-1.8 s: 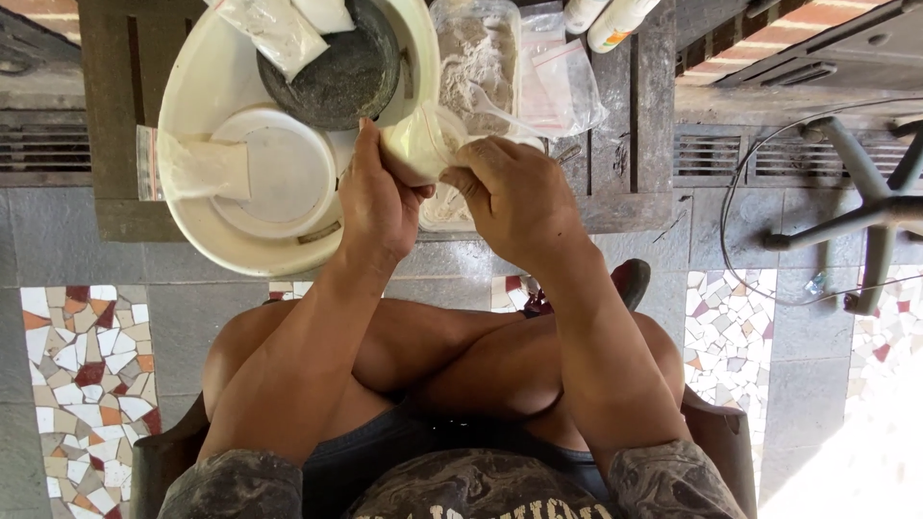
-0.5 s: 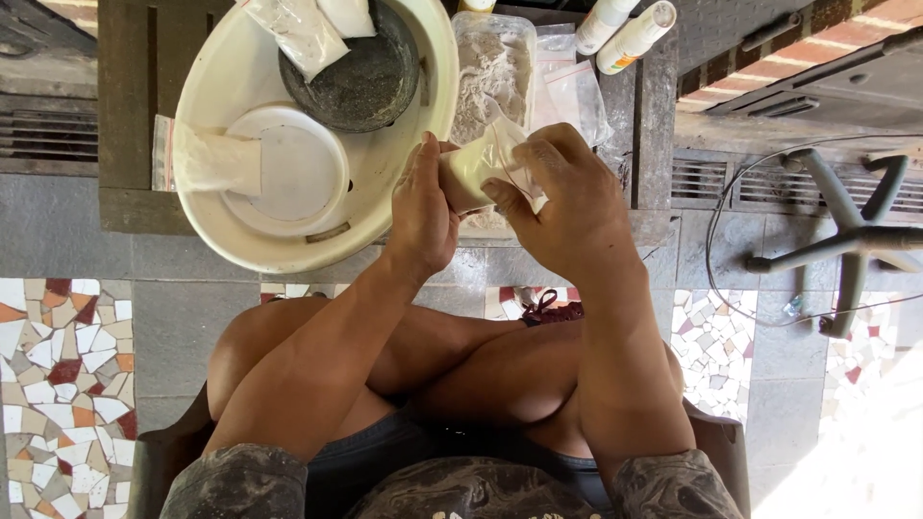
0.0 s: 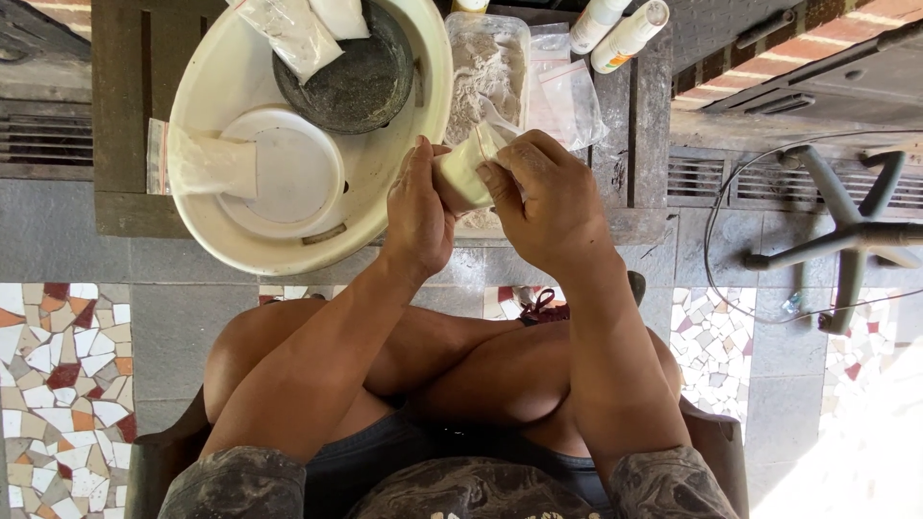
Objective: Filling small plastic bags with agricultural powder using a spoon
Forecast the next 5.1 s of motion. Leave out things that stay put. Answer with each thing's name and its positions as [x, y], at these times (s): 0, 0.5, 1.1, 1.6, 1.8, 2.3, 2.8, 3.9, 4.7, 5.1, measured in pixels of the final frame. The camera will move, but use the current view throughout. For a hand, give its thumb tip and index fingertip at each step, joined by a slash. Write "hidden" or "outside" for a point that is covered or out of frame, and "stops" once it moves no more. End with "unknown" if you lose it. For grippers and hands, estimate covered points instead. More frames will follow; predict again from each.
small clear zip bag of white powder: [470, 167] [496, 152] [470, 170] [504, 149] [512, 161] [481, 166] [470, 164] [457, 161] [428, 148] [416, 148]
metal spoon: hidden [510, 208] [510, 208] [510, 208] [510, 208] hidden hidden [535, 192] [494, 167] [500, 173]
left hand: [415, 141]/[440, 158] [422, 148]/[443, 159] [424, 142]/[442, 163] [419, 148]/[438, 164] [421, 148]/[445, 159] [437, 145]/[471, 157] [423, 137]/[445, 155] [405, 130]/[422, 151] [375, 113]/[395, 142] [364, 117]/[386, 144]
right hand: [484, 162]/[497, 177] [519, 148]/[523, 174] [489, 167]/[495, 177] [522, 149]/[530, 168] [526, 140]/[540, 165] [503, 153]/[512, 177] [489, 179]/[506, 187] [549, 180]/[567, 164] [508, 165]/[504, 165] [503, 176]/[502, 174]

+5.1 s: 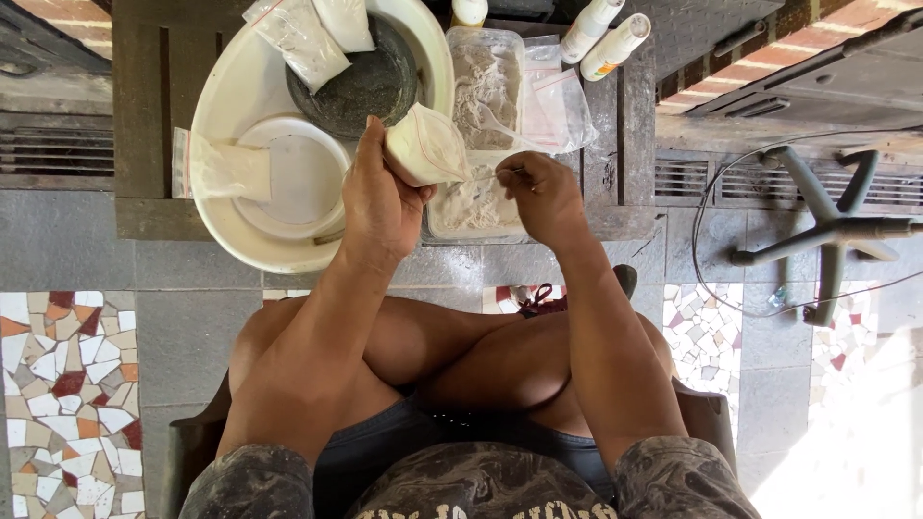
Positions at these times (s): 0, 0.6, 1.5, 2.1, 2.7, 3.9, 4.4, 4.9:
small clear zip bag of white powder: [424, 148] [433, 172] [428, 172] [429, 174] [432, 177] [429, 172] [435, 169] [444, 161]
metal spoon: [499, 172] [507, 180] [511, 173] [498, 164] [492, 162] [512, 171] [522, 171] [578, 153]
left hand: [376, 121]/[396, 146] [393, 132]/[410, 154] [389, 132]/[400, 160] [390, 136]/[401, 163] [393, 139]/[404, 166] [390, 136]/[398, 164] [389, 135]/[398, 159] [387, 136]/[400, 157]
right hand: [503, 175]/[501, 173] [522, 178]/[517, 176] [537, 159]/[524, 162] [531, 150]/[513, 157] [532, 148]/[508, 152] [546, 160]/[525, 164] [571, 150]/[545, 160] [650, 133]/[613, 144]

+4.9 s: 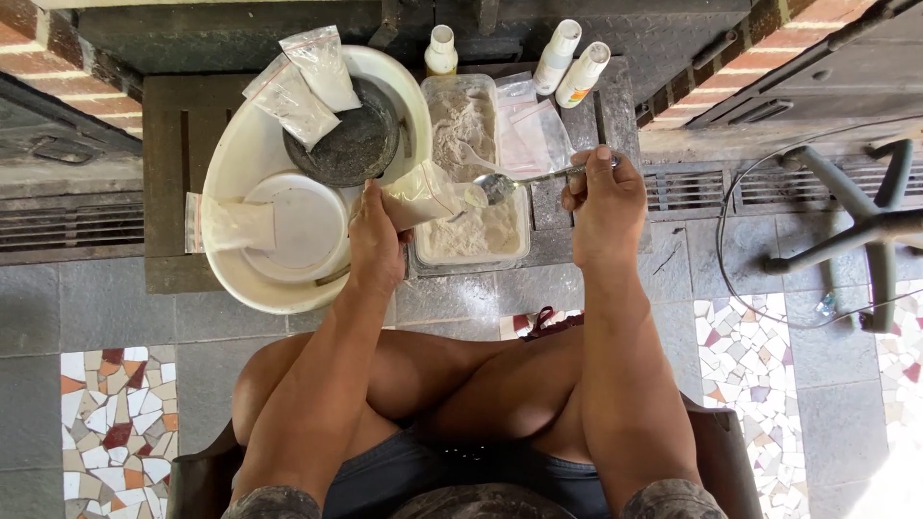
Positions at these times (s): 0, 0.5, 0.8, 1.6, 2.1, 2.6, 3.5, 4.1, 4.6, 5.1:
small clear zip bag of white powder: [425, 198] [436, 208] [429, 206] [411, 198] [418, 199] [440, 208] [429, 199] [423, 201] [428, 207] [449, 192]
metal spoon: [542, 176] [526, 176] [496, 186] [499, 214] [528, 194] [550, 168] [539, 179] [519, 211] hidden hidden
left hand: [369, 181]/[384, 198] [384, 189]/[400, 204] [388, 189]/[403, 205] [369, 189]/[384, 197] [373, 192]/[386, 195] [395, 194]/[410, 207] [394, 193]/[413, 203] [390, 192]/[417, 203] [396, 191]/[425, 200] [401, 194]/[443, 201]
right hand: [608, 150]/[575, 164] [584, 149]/[551, 164] [525, 178]/[509, 184] [516, 186]/[507, 199] [567, 160]/[547, 176] [607, 135]/[583, 154] [591, 161]/[568, 167] [547, 200]/[565, 192] [441, 224]/[445, 214] [460, 189]/[468, 193]

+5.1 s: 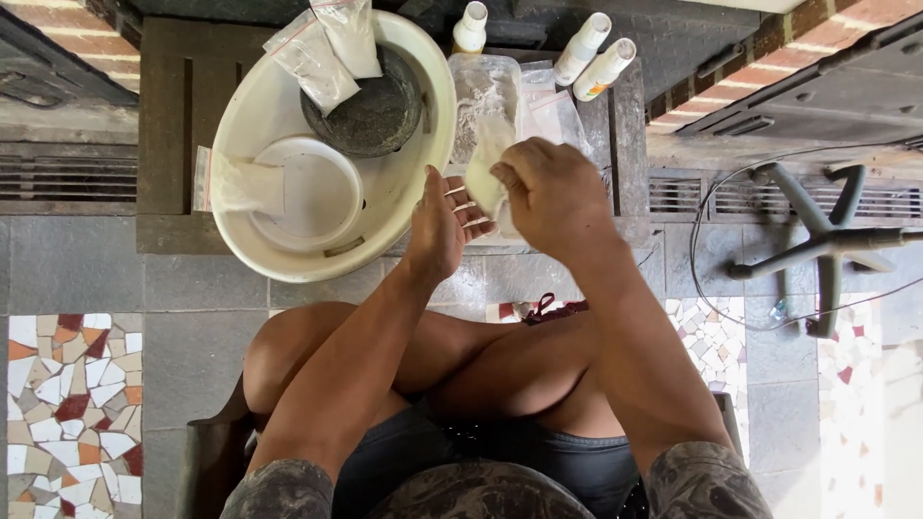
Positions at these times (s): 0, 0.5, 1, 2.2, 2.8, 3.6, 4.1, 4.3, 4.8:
small clear zip bag of white powder: [487, 169] [494, 191] [486, 191] [491, 198] [458, 206] [444, 175] [455, 181] [466, 182] [471, 186]
metal spoon: hidden hidden hidden [542, 197] [524, 198] [504, 193] [578, 167] [592, 164] [583, 162]
left hand: [427, 168]/[465, 180] [454, 179]/[489, 195] [451, 170]/[480, 184] [446, 173]/[466, 188] [436, 165]/[459, 185] [423, 149]/[436, 160] [424, 152]/[424, 170] [427, 157]/[431, 172] [434, 159]/[436, 179]
right hand: [500, 167]/[506, 172] [503, 202]/[510, 210] [503, 181]/[511, 195] [555, 170]/[565, 176] [552, 191]/[554, 195] [536, 177]/[522, 182] [636, 149]/[616, 157] [661, 146]/[636, 156] [642, 146]/[616, 157]

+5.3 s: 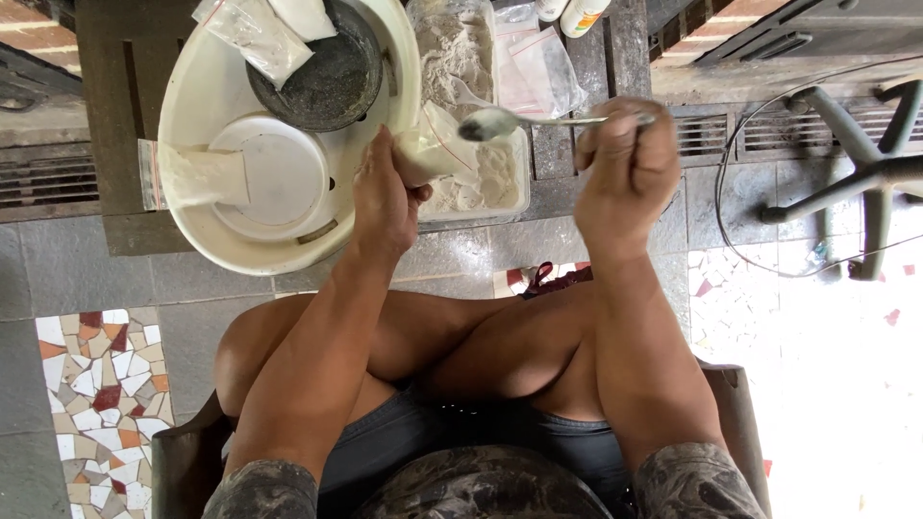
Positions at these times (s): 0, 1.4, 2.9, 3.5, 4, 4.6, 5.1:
small clear zip bag of white powder: [431, 147] [429, 150] [413, 133] [423, 138] [438, 148] [466, 157] [456, 167]
metal spoon: [552, 121] [560, 121] [557, 105] [521, 168] hidden hidden hidden
left hand: [383, 130]/[402, 143] [382, 132]/[400, 143] [371, 132]/[391, 144] [379, 130]/[405, 145] [398, 137]/[424, 148] [407, 141]/[455, 157] [427, 143]/[460, 159]
right hand: [621, 116]/[596, 124] [622, 84]/[600, 105] [626, 95]/[597, 97] [548, 155]/[569, 153] [456, 159]/[457, 138] [477, 155]/[484, 158] [459, 175]/[473, 184]

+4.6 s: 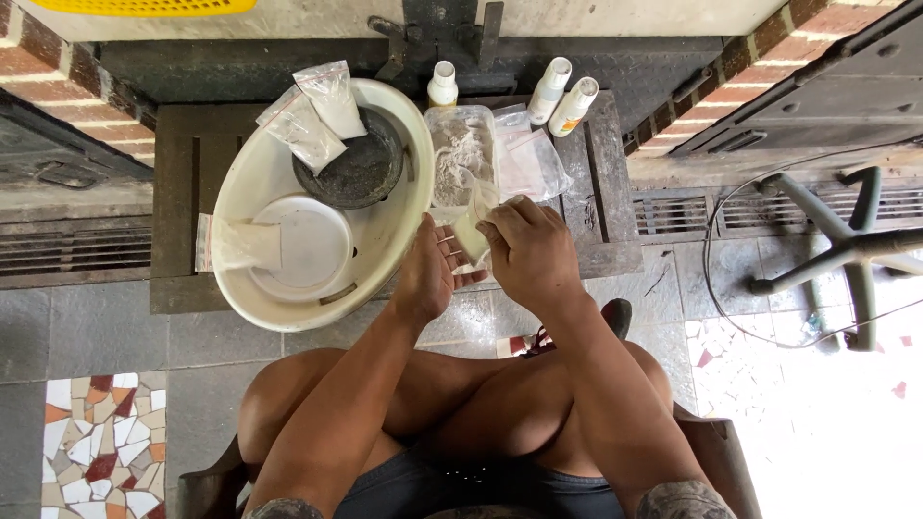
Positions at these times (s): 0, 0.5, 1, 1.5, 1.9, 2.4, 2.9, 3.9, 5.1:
small clear zip bag of white powder: [473, 228] [464, 236] [452, 226] [387, 196] [402, 197] [410, 198] [413, 203] [449, 226] [441, 217]
metal spoon: hidden hidden [508, 229] [508, 238] [492, 229] [472, 229] [489, 225] [546, 201] [520, 222]
left hand: [423, 216]/[463, 228] [439, 217]/[467, 230] [418, 208]/[441, 222] [344, 192]/[370, 203] [356, 193]/[386, 201] [364, 194]/[392, 201] [368, 194]/[389, 207] [409, 208]/[419, 219] [399, 204]/[408, 215]
right hand: [482, 226]/[488, 229] [467, 242]/[479, 249] [500, 227]/[510, 219] [529, 234]/[536, 233] [514, 214]/[506, 218] [496, 217]/[484, 218] [525, 204]/[507, 214] [599, 182]/[569, 193] [528, 198]/[528, 211]

